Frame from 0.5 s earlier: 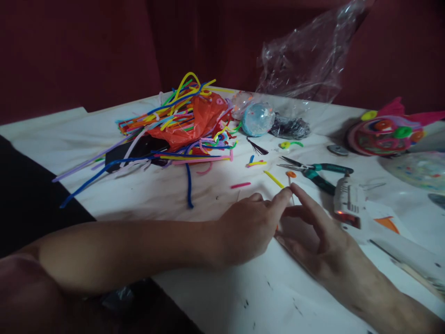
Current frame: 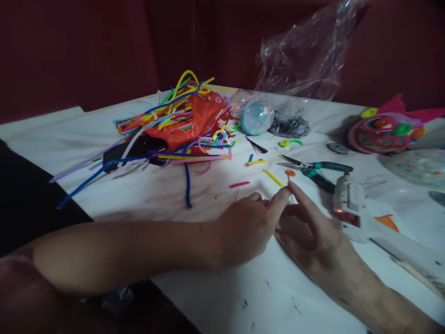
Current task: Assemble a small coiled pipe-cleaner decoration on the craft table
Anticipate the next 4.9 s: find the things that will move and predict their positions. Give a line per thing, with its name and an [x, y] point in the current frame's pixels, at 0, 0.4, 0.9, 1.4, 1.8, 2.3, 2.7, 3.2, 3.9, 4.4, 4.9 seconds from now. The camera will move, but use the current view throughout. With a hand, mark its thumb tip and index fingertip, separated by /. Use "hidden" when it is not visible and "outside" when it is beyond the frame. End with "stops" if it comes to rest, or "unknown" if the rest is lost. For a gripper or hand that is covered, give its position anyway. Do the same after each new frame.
left hand: [264, 224]/[288, 194] [267, 224]/[292, 195] [261, 221]/[280, 206] [265, 220]/[268, 222] [260, 214]/[265, 224] [264, 215]/[262, 218] [261, 214]/[263, 217] [259, 221]/[262, 226] [260, 221]/[263, 224] [262, 223]/[263, 223] [263, 219]/[265, 224]
right hand: [283, 226]/[289, 182] [283, 226]/[291, 181] [287, 226]/[290, 184] [286, 227]/[287, 185] [286, 227]/[284, 187] [287, 228]/[286, 187] [286, 226]/[285, 187] stops

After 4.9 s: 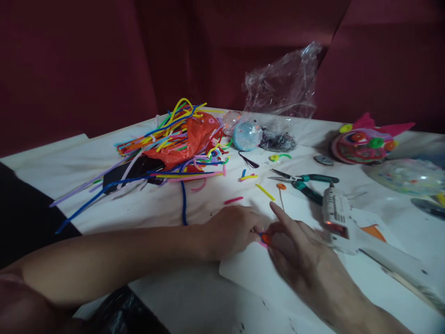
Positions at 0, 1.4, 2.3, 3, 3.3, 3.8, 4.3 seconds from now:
left hand: [258, 235]/[260, 240] [250, 246]/[253, 242] [265, 272]/[277, 244] [259, 278]/[270, 242] [259, 280]/[269, 243] [251, 281]/[264, 240] [262, 293]/[268, 232]

